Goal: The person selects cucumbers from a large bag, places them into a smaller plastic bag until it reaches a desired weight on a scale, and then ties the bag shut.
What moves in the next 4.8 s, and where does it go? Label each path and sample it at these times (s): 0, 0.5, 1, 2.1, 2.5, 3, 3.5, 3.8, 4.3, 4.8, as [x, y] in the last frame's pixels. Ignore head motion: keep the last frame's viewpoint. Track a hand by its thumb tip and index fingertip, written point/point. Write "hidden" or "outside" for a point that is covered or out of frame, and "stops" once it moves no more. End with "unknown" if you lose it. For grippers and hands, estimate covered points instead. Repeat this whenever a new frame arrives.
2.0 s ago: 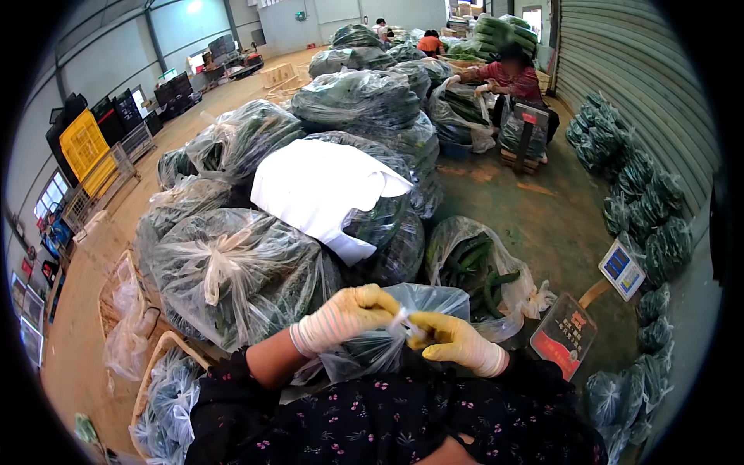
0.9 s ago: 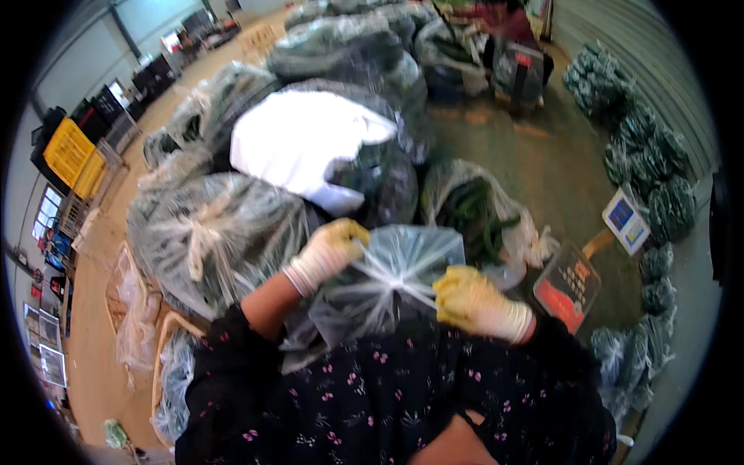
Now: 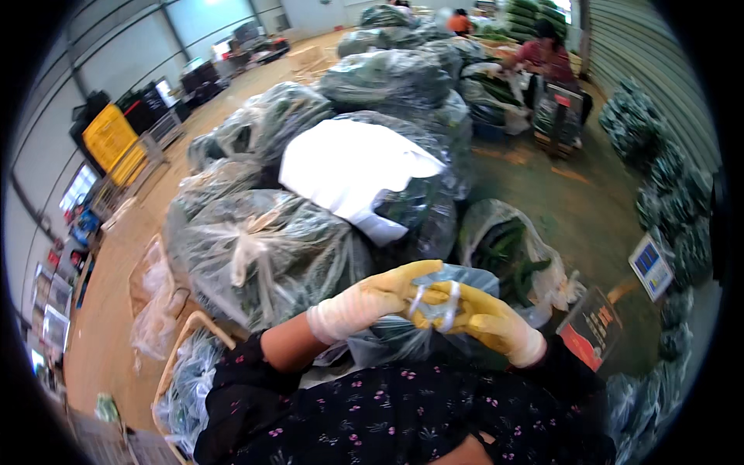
filled small plastic bag of cucumbers: [424, 320] [443, 310] [430, 311] [425, 313] [430, 312] [428, 318] [433, 311] [429, 313] [431, 315] [441, 306]
left hand: [409, 309]/[435, 268] [424, 318]/[438, 279] [419, 311]/[435, 277] [420, 323]/[412, 302] [424, 322]/[408, 304] [418, 320]/[411, 305] [390, 289]/[397, 300] [402, 315]/[394, 320] [389, 297]/[389, 307] [402, 303]/[415, 308]
right hand: [470, 318]/[439, 288] [440, 329]/[419, 298] unknown

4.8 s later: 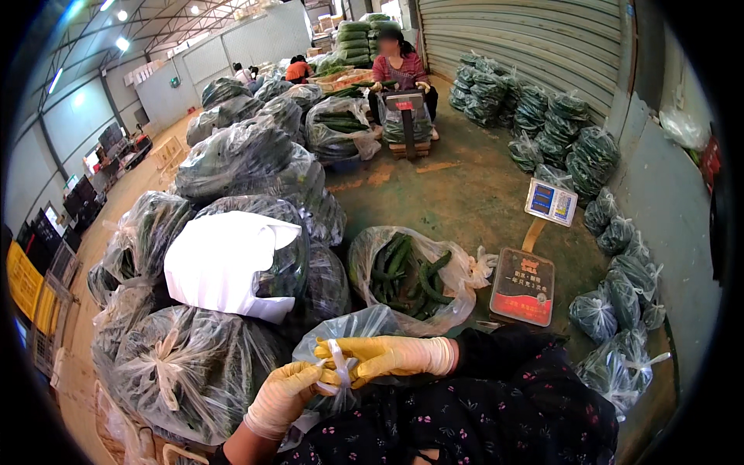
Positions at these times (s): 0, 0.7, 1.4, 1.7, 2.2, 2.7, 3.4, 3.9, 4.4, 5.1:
filled small plastic bag of cucumbers: [346, 355] [361, 357] [363, 355] [357, 356] [347, 362] [348, 354] [363, 348] [368, 344] [394, 316] outside
left hand: [311, 368]/[328, 366] [319, 367]/[335, 363] [317, 369]/[331, 368] [315, 371]/[323, 370] [309, 354]/[313, 342] [305, 358]/[307, 350] [338, 384]/[318, 355] [312, 367]/[307, 363] [328, 324]/[327, 327] [164, 423]/[163, 398]
right hand: [359, 376]/[323, 354] [352, 373]/[318, 357] [351, 373]/[318, 357] [351, 378]/[328, 364] [367, 379]/[363, 377] [385, 373]/[382, 366] [388, 316]/[371, 316] [378, 321]/[351, 339] [401, 271]/[360, 285] [262, 309]/[248, 329]

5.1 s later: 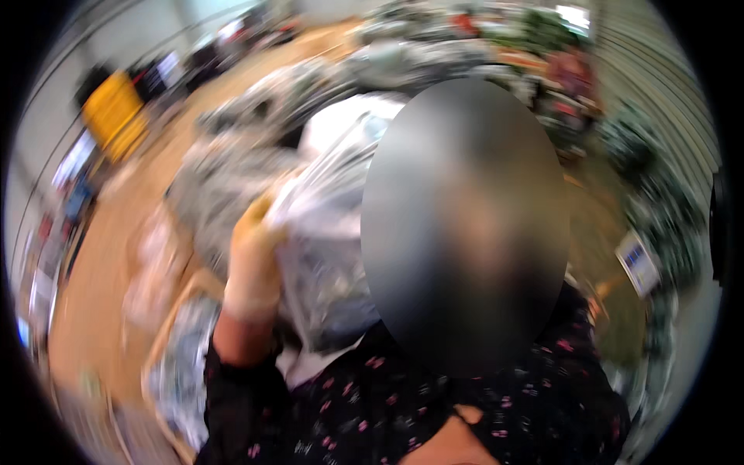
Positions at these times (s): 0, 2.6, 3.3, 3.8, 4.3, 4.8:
filled small plastic bag of cucumbers: [335, 238] [159, 366] [156, 345] stops
thin translucent plastic bag: hidden hidden hidden hidden [380, 143] [404, 142]
left hand: [293, 213]/[304, 194] [140, 379]/[138, 380] [212, 292]/[203, 278] [376, 156]/[369, 151] [378, 142]/[368, 141] [410, 144]/[404, 145]
right hand: [441, 172]/[408, 186] [522, 190]/[511, 199] [477, 217]/[467, 225] [501, 250]/[491, 251] [522, 258]/[513, 255] [499, 216]/[497, 204]

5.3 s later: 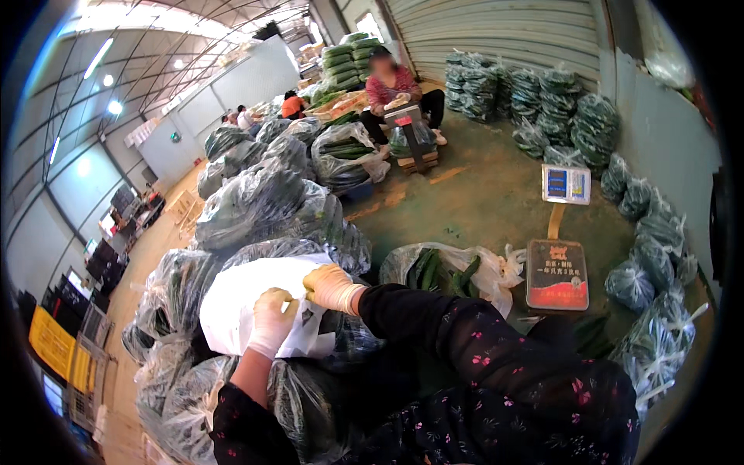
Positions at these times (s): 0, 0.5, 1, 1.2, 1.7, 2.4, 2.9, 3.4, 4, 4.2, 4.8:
thin translucent plastic bag: [279, 302] [305, 314] [404, 319] [448, 330] [454, 362] [441, 363] [451, 346] [430, 242] [454, 378] [460, 366] [450, 350]
left hand: [288, 304]/[283, 301] [271, 304]/[265, 301] [274, 305]/[258, 295] [260, 295]/[253, 294] [428, 354]/[434, 353] [428, 365]/[427, 369] [430, 335]/[430, 337] [380, 323]/[378, 309] [404, 361]/[418, 366] [433, 364]/[441, 369] [435, 352]/[445, 356]
right hand: [306, 298]/[309, 291] [333, 304]/[340, 297] [409, 291]/[403, 296] [445, 294]/[431, 300] [461, 363]/[465, 359] [459, 362]/[463, 359] [474, 336]/[465, 288] [513, 263]/[501, 238] [489, 366]/[485, 360] [457, 331]/[453, 326] [482, 310]/[477, 305]

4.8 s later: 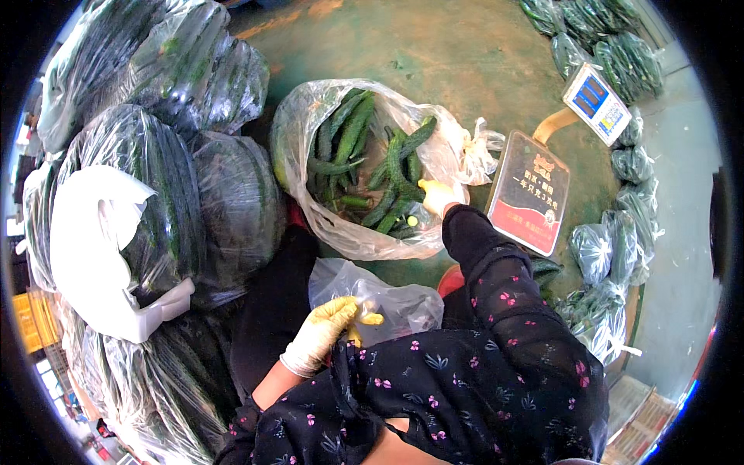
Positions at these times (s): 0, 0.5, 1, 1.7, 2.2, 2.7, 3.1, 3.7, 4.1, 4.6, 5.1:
thin translucent plastic bag: [378, 302] [391, 310] [385, 313] [387, 294] [410, 307] [399, 296] [407, 290] [400, 286] [405, 298] [396, 294] [379, 286]
curved dark green cucumber: [396, 172] [414, 189] [374, 290] [395, 293] [401, 308] [396, 305] hidden hidden hidden hidden hidden
slender bright green cucumber: [410, 184] [410, 184] [410, 184] [407, 185] [415, 218] [407, 267] hidden hidden hidden hidden hidden
long straight cucumber: [407, 146] [407, 146] [407, 146] [407, 146] [407, 146] [407, 146] [407, 146] [420, 158] [427, 202] [389, 295] hidden
long thin arched cucumber: [385, 202] [385, 202] [385, 202] [385, 202] [385, 202] [385, 202] [385, 202] [385, 202] [385, 202] [385, 202] [395, 169]
left hand: [355, 306]/[369, 307] [338, 286]/[361, 279] [319, 280]/[338, 274] [361, 304]/[373, 308] [362, 306]/[367, 277] [345, 296]/[354, 282] [358, 303]/[364, 308] [353, 297]/[365, 296] [353, 287]/[358, 272] [343, 286]/[350, 275] [349, 294]/[354, 279]
right hand: [426, 196]/[421, 185] [415, 194]/[392, 186] [404, 297]/[398, 290] [394, 198]/[403, 199] [421, 252]/[404, 250] [437, 276]/[437, 262] [395, 205]/[390, 214] [407, 170]/[410, 165] [414, 248]/[390, 212] [408, 284]/[402, 283] [378, 221]/[373, 215]

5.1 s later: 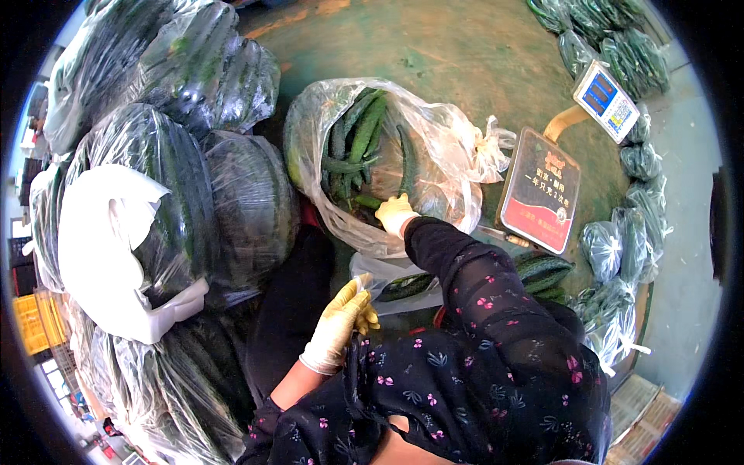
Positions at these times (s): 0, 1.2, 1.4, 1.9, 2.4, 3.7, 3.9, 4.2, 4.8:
thin translucent plastic bag: [395, 285] [428, 295] [420, 279] [403, 289] [381, 287] [406, 288] [415, 290] [421, 288] [411, 299]
long thin arched cucumber: [408, 169] [417, 299] [426, 340] [410, 319] hidden [403, 298] [413, 317] [420, 327] hidden
pair of green cucumbers: [364, 134] [364, 134] [364, 134] [364, 134] [364, 134] [359, 154] [390, 185] [459, 225] [410, 296]
left hand: [366, 294]/[369, 279] [358, 274]/[370, 260] [365, 280]/[372, 264] [376, 292]/[380, 297] [370, 295]/[376, 293] [371, 292]/[374, 281] [370, 294]/[376, 297] [354, 272]/[367, 264] [373, 291]/[392, 287]
right hand: [391, 220]/[385, 215] [448, 256]/[440, 251] [449, 271]/[449, 270] [381, 180]/[381, 183] [363, 186]/[358, 159] [356, 190]/[360, 174] [407, 202]/[395, 200] [491, 276]/[471, 253] [436, 304]/[422, 288]

